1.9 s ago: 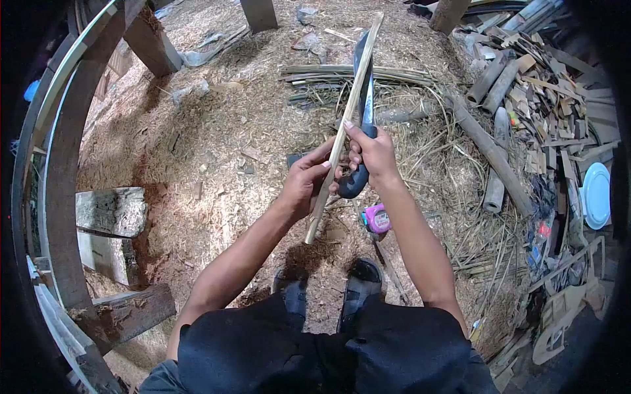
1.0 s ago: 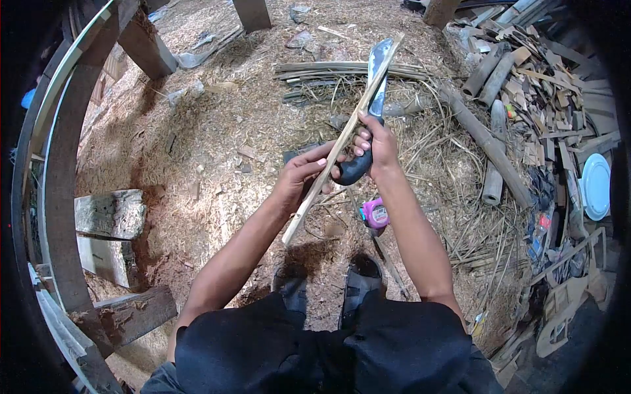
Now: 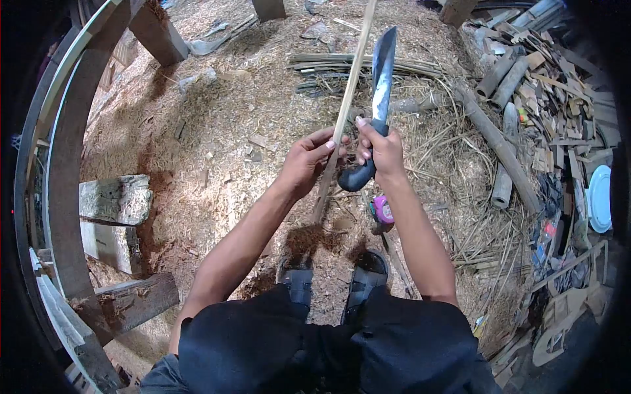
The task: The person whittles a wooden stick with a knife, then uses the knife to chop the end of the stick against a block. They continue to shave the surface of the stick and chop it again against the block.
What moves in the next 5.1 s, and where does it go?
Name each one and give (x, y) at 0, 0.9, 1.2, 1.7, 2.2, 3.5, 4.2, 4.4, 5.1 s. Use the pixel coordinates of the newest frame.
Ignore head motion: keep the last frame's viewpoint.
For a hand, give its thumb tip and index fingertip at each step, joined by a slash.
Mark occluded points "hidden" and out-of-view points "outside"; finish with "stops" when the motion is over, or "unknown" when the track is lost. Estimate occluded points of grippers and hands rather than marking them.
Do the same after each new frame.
flat wooden stick: (344, 108) (329, 75) (338, 89) (339, 98) (339, 104) (349, 121) (283, 69) (290, 61) (313, 99)
large black-handled knife: (380, 108) (362, 77) (367, 81) (364, 88) (365, 91) (394, 86) (368, 123) (354, 143) (332, 150)
left hand: (333, 142)/(341, 131) (327, 141)/(332, 127) (319, 141)/(335, 131) (318, 141)/(335, 143) (320, 142)/(339, 146) (323, 170)/(329, 153) (254, 45)/(264, 30) (265, 6)/outside (307, 32)/(314, 53)
right hand: (360, 122)/(360, 124) (334, 106)/(345, 105) (333, 108)/(347, 108) (331, 115)/(348, 114) (333, 115)/(350, 115) (362, 101)/(376, 102) (351, 137)/(349, 149) (344, 167)/(345, 171) (324, 167)/(326, 175)

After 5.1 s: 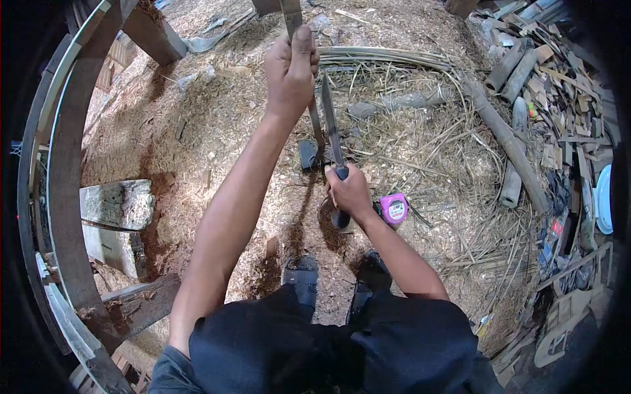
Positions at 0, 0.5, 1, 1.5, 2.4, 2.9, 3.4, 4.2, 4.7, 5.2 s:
flat wooden stick: (312, 102) (308, 106) (309, 106) (308, 121) (306, 121) (302, 126) (297, 122) (295, 120) (283, 84) (284, 85)
large black-handled knife: (335, 150) (338, 128) (332, 156) (336, 148) (337, 149) (337, 144) (329, 166) (332, 165) (342, 160) (348, 144)
left hand: (302, 28)/(311, 51) (293, 28)/(301, 59) (293, 30)/(301, 60) (301, 34)/(308, 63) (286, 36)/(297, 59) (286, 37)/(297, 60) (275, 36)/(288, 63) (265, 41)/(281, 63) (260, 37)/(283, 41) outside
right hand: (328, 169)/(330, 176) (330, 156)/(332, 165) (330, 173)/(336, 180) (328, 173)/(332, 182) (330, 171)/(335, 178) (329, 175)/(337, 183) (324, 193)/(330, 200) (328, 190)/(336, 199) (335, 184)/(343, 196) (337, 171)/(347, 184)

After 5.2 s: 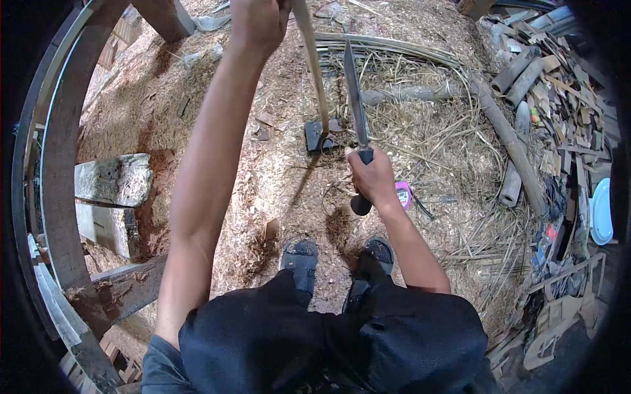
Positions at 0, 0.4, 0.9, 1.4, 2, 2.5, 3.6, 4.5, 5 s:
flat wooden stick: (312, 54) (312, 50) (318, 70) (306, 61) (306, 54) (314, 58) (330, 58) (334, 58) (337, 63)
large black-handled knife: (360, 126) (362, 104) (340, 129) (344, 110) (355, 104) (352, 118) (367, 102) (350, 129) (354, 121)
right hand: (348, 152)/(356, 167) (342, 140)/(344, 144) (334, 159)/(338, 159) (332, 156)/(337, 157) (341, 155)/(344, 153) (344, 160)/(346, 159) (346, 151)/(349, 151) (343, 160)/(346, 162) (344, 160)/(351, 162)

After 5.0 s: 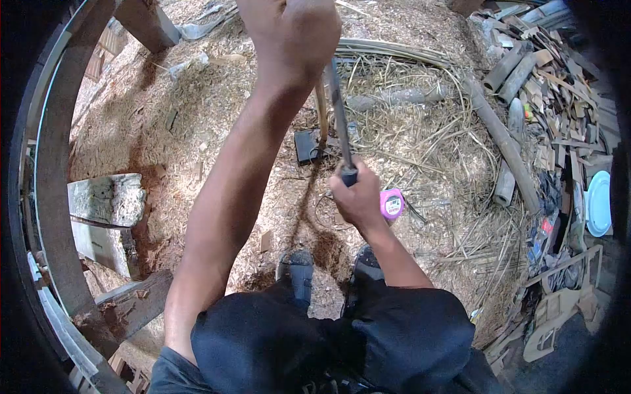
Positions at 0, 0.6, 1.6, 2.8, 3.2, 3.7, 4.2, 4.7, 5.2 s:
flat wooden stick: (320, 97) (321, 91) (321, 95) (325, 92) (326, 97) (328, 93) (324, 92) (314, 76) (321, 48)
large black-handled knife: (343, 136) (338, 146) (337, 146) (356, 125) (343, 139) (339, 151) (343, 144) (334, 175) (341, 170)
left hand: outside outside outside outside outside outside outside outside (321, 103)/(329, 102)
right hand: (334, 176)/(341, 177) (334, 180)/(337, 181) (329, 181)/(335, 179) (337, 172)/(341, 169) (332, 178)/(337, 178) (332, 180)/(340, 184) (330, 179)/(333, 181) (328, 196)/(334, 200) (334, 193)/(339, 196)

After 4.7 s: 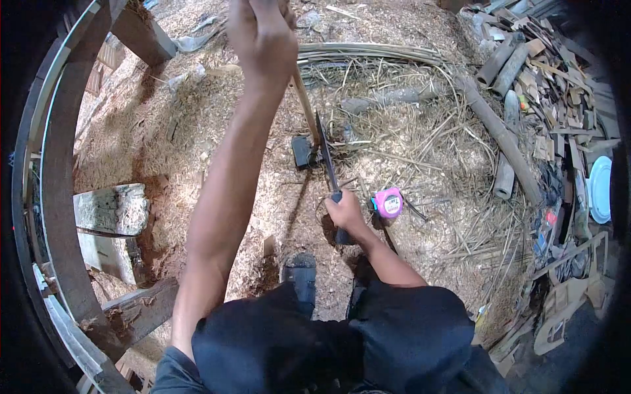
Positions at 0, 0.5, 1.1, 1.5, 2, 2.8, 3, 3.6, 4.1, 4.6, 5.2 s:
flat wooden stick: (299, 81) (311, 54) (363, 121) (348, 112) (346, 42) (319, 34) (320, 33) (329, 51) (300, 48) (301, 88) (322, 98)
large black-handled knife: (331, 177) (338, 172) (403, 78) (397, 83) (378, 106) (358, 114) (354, 112) (353, 109) (360, 93) (351, 109) (340, 122)
left hand: outside/(272, 8) (313, 108)/(322, 106) (344, 151)/(351, 115) (332, 154)/(342, 113) outside outside outside unknown
right hand: (327, 199)/(333, 202) (332, 195)/(338, 198) (376, 87)/(377, 98) (374, 83)/(375, 96) (363, 123)/(359, 150) (341, 154)/(343, 165) (337, 151)/(338, 165) (330, 138)/(337, 159) (341, 127)/(344, 149) (329, 139)/(333, 156) (323, 139)/(332, 152)

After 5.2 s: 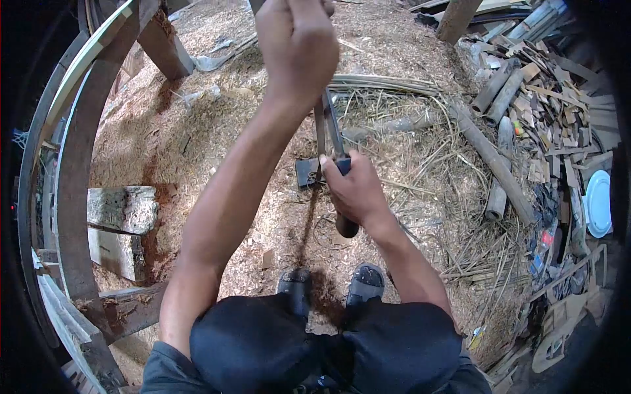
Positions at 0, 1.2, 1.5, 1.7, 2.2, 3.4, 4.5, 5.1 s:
flat wooden stick: (319, 118) (326, 120) (319, 114) (317, 110) (317, 115) (304, 89) (307, 91) (311, 96)
large black-handled knife: (337, 143) (345, 140) (338, 154) (360, 117) (337, 159) (357, 129) (337, 176) (332, 178)
left hand: outside/(314, 10) outside/(318, 8) outside/(310, 1) outside/(306, 8) outside/(318, 10) outside/(280, 7) outside/(282, 11) outside/(283, 17)
right hand: (322, 157)/(329, 169) (331, 155)/(335, 175) (327, 170)/(329, 181) (338, 153)/(335, 161) (329, 175)/(331, 186) (337, 161)/(336, 170) (330, 191)/(334, 200) (329, 191)/(330, 196)

